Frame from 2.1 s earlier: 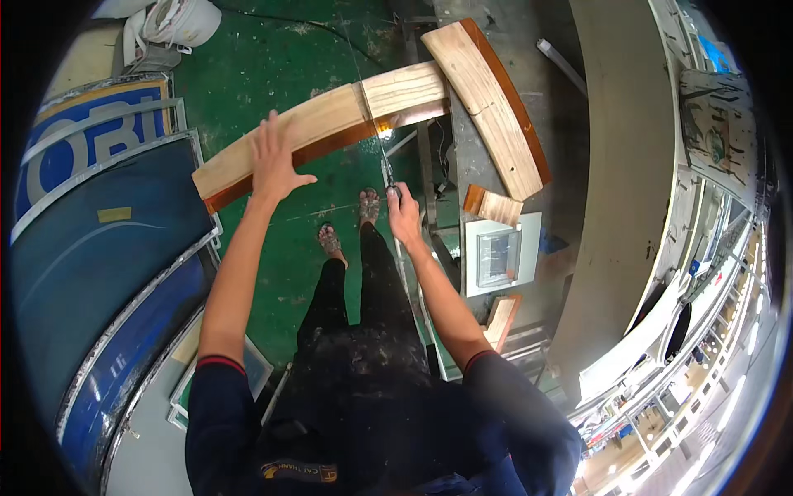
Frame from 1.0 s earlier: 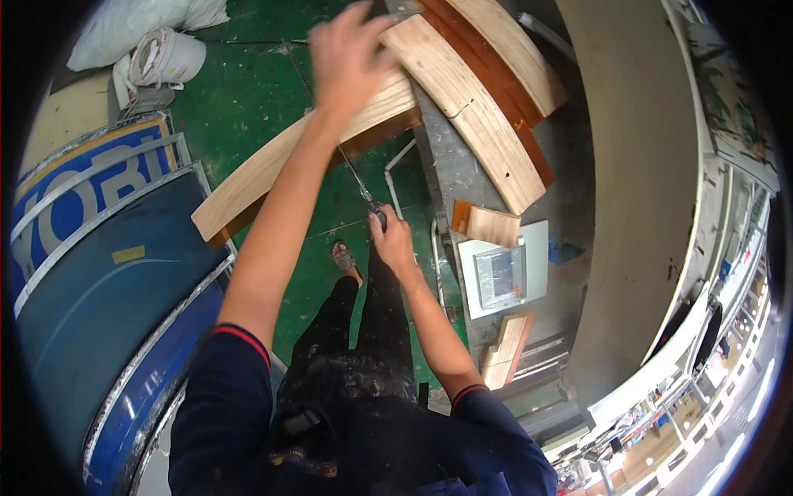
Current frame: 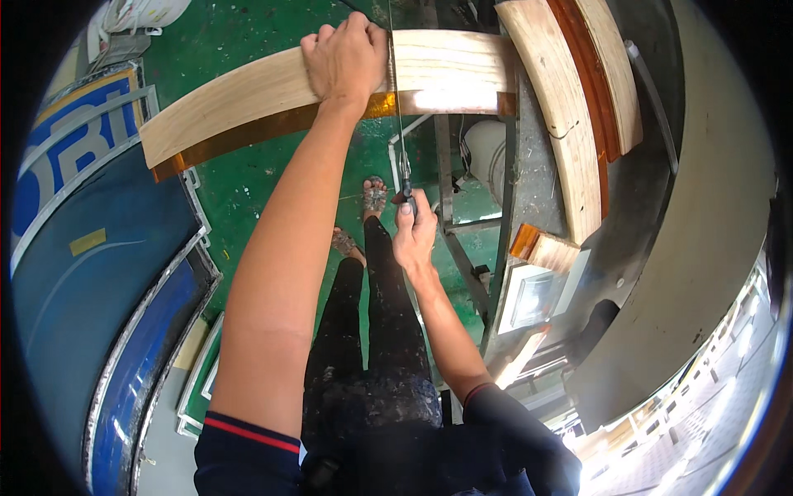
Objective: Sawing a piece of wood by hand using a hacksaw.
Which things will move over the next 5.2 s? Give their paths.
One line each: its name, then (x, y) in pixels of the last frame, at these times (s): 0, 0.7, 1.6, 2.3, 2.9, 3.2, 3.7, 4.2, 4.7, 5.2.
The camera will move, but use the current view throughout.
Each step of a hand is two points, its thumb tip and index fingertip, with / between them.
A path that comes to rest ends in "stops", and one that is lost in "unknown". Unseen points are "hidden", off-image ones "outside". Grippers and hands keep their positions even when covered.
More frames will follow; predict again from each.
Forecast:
hacksaw with black handle: (400, 126) (404, 108) (400, 152) (412, 95) (412, 155) (402, 105) (401, 142) (411, 174) (411, 185) (407, 161)
left hand: (376, 28)/(366, 34) (379, 21)/(363, 27) (376, 23)/(361, 31) (385, 21)/(369, 25) (371, 22)/(357, 29) (377, 20)/(362, 28) (370, 23)/(353, 26) (376, 20)/(362, 26) (366, 20)/(355, 27) (356, 15)/(348, 23)
right hand: (398, 200)/(398, 192) (403, 170)/(398, 188) (401, 217)/(398, 232) (410, 161)/(407, 185) (411, 250)/(407, 255) (405, 164)/(402, 188) (397, 204)/(394, 214) (411, 251)/(406, 263) (412, 257)/(408, 269) (413, 231)/(408, 241)

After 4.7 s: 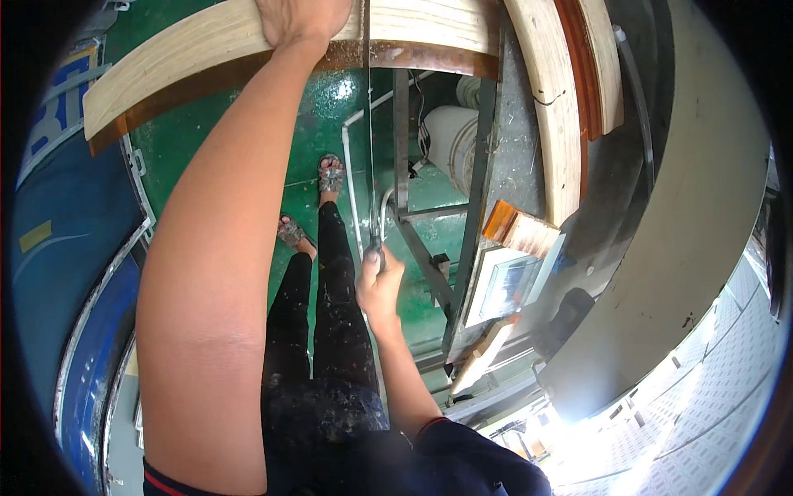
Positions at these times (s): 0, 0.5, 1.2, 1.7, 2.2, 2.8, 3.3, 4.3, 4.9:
hacksaw with black handle: (370, 155) (367, 127) (365, 132) (366, 96) (370, 38) (365, 95) (374, 126) (363, 98) (376, 169)
right hand: (370, 240)/(364, 255) (372, 208)/(365, 221) (369, 233)/(369, 246) (362, 180)/(361, 190) (361, 113)/(361, 141) (365, 182)/(364, 204) (371, 225)/(370, 241) (359, 170)/(352, 191) (370, 276)/(376, 273)

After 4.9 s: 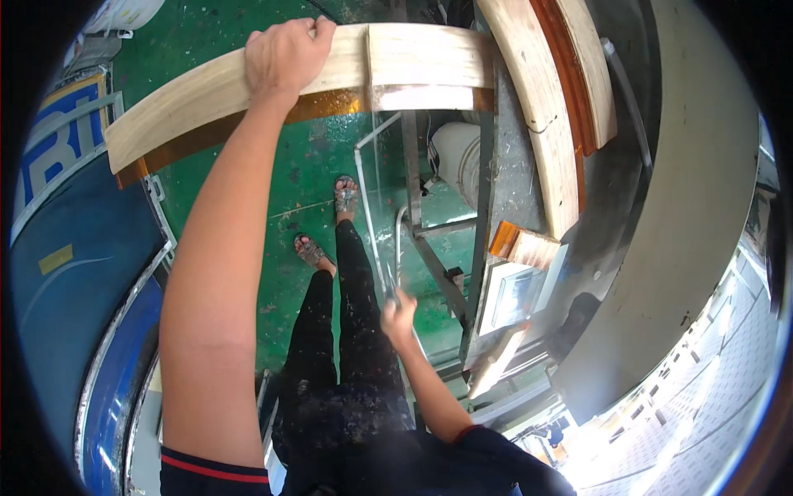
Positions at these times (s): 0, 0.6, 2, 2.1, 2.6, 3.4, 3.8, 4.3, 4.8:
hacksaw with black handle: (379, 198) (373, 189) (365, 168) (365, 151) (378, 192) (367, 108) (373, 189) (377, 173) (368, 68)
left hand: (325, 19)/(313, 30) (313, 27)/(301, 37) (303, 26)/(289, 44) (306, 24)/(292, 42) (316, 26)/(301, 31) (307, 23)/(291, 42) (311, 24)/(294, 42) (314, 23)/(299, 33) (312, 25)/(299, 38)
right hand: (381, 295)/(387, 292) (378, 281)/(376, 295) (370, 261)/(373, 268) (368, 230)/(371, 241) (373, 280)/(378, 288) (359, 177)/(363, 199) (376, 274)/(379, 283) (371, 257)/(375, 271) (363, 151)/(369, 143)

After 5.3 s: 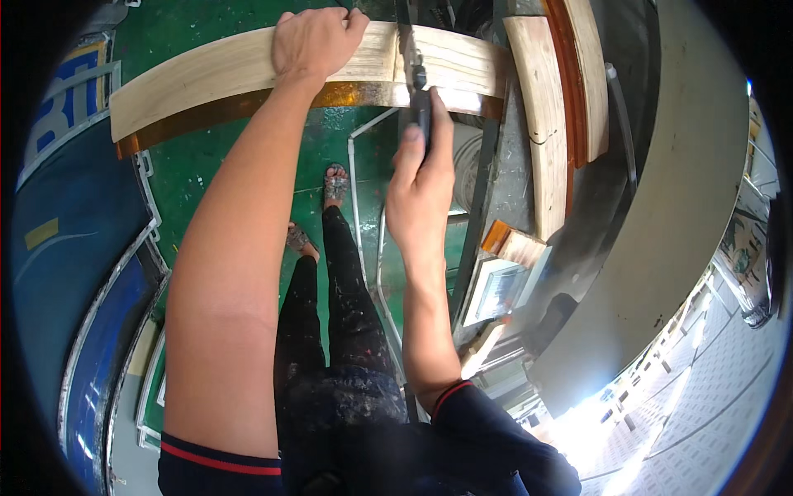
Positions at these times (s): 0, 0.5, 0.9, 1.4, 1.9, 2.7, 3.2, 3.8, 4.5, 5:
hacksaw with black handle: (411, 52) (400, 84) (398, 77) (391, 100) (393, 81) (395, 166) (389, 149) (386, 156) (386, 164) (396, 166)
left hand: (359, 15)/(340, 31) (355, 15)/(336, 23) (355, 11)/(333, 22) (351, 10)/(328, 24) (350, 9)/(325, 25) (357, 11)/(334, 26) (358, 11)/(334, 26) (365, 9)/(342, 24) (359, 16)/(337, 30) (365, 6)/(343, 19)
right hand: (417, 140)/(435, 110) (391, 169)/(387, 165) (388, 141)/(389, 151) (378, 172)/(381, 178) (382, 143)/(381, 155) (385, 260)/(385, 260) (376, 247)/(376, 248) (381, 256)/(379, 259) (377, 262)/(376, 266) (383, 258)/(384, 259)

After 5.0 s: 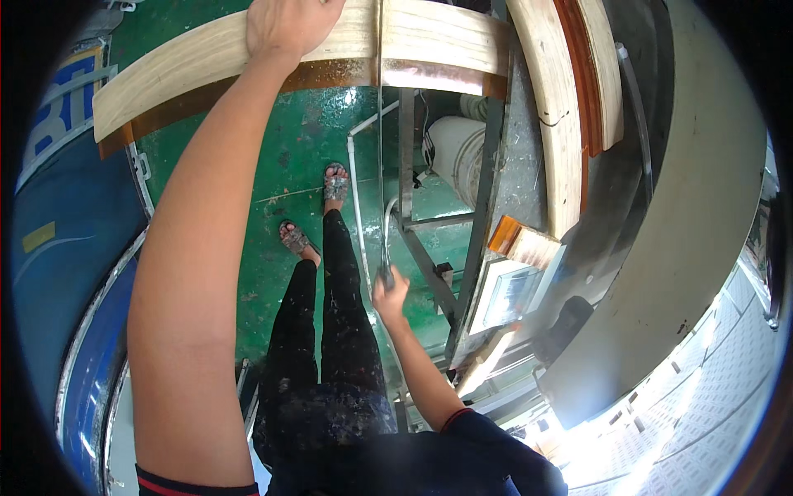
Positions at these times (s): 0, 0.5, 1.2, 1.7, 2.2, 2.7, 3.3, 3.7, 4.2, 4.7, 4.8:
hacksaw with black handle: (380, 161) (363, 144) (381, 162) (367, 157) (364, 63) (368, 59) (362, 110) (372, 67) (363, 144) (371, 164) (363, 140)
left hand: outside/(309, 5) outside/(301, 10) outside/(306, 7) outside/(297, 12) outside/(304, 6) (315, 5)/(297, 21) (315, 3)/(299, 21) outside/(313, 5) outside/(298, 11) outside/(306, 3) outside/(303, 3)
right hand: (370, 261)/(371, 262) (360, 237)/(361, 241) (368, 264)/(369, 268) (356, 256)/(356, 258) (378, 155)/(363, 166) (380, 170)/(360, 180) (357, 213)/(358, 222) (355, 135)/(353, 155) (358, 241)/(358, 251) (365, 257)/(366, 269) (359, 229)/(359, 242)

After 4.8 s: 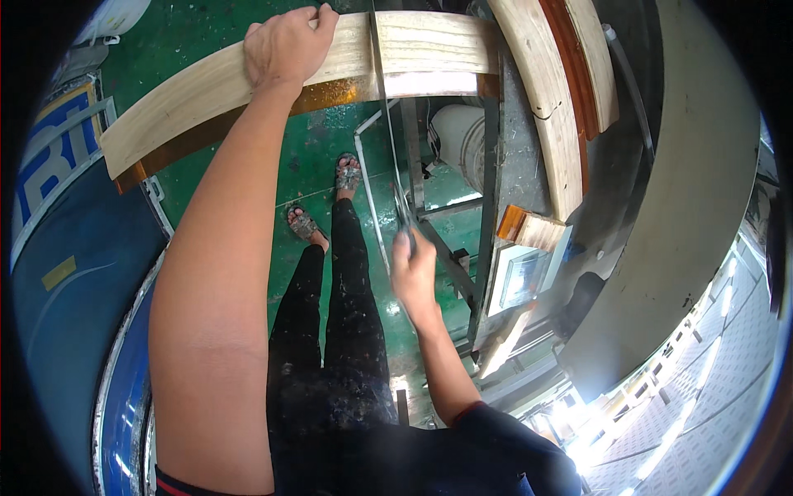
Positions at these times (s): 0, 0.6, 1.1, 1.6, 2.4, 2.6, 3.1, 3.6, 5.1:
hacksaw with black handle: (392, 143) (393, 115) (390, 114) (388, 110) (390, 154) (392, 73) (388, 91) (406, 195) (392, 287)
left hand: (331, 8)/(314, 13) (335, 9)/(321, 27) (331, 8)/(317, 22) (336, 7)/(320, 13) (329, 7)/(311, 26) (335, 2)/(317, 24) (326, 4)/(309, 8) (343, 1)/(323, 2) (290, 15)/(277, 30)
right hand: (394, 226)/(394, 238) (395, 195)/(393, 213) (390, 183)/(388, 201) (387, 175)/(383, 188) (395, 215)/(392, 227) (391, 144)/(386, 166) (386, 166)/(385, 181) (409, 292)/(413, 287) (433, 350)/(443, 351)

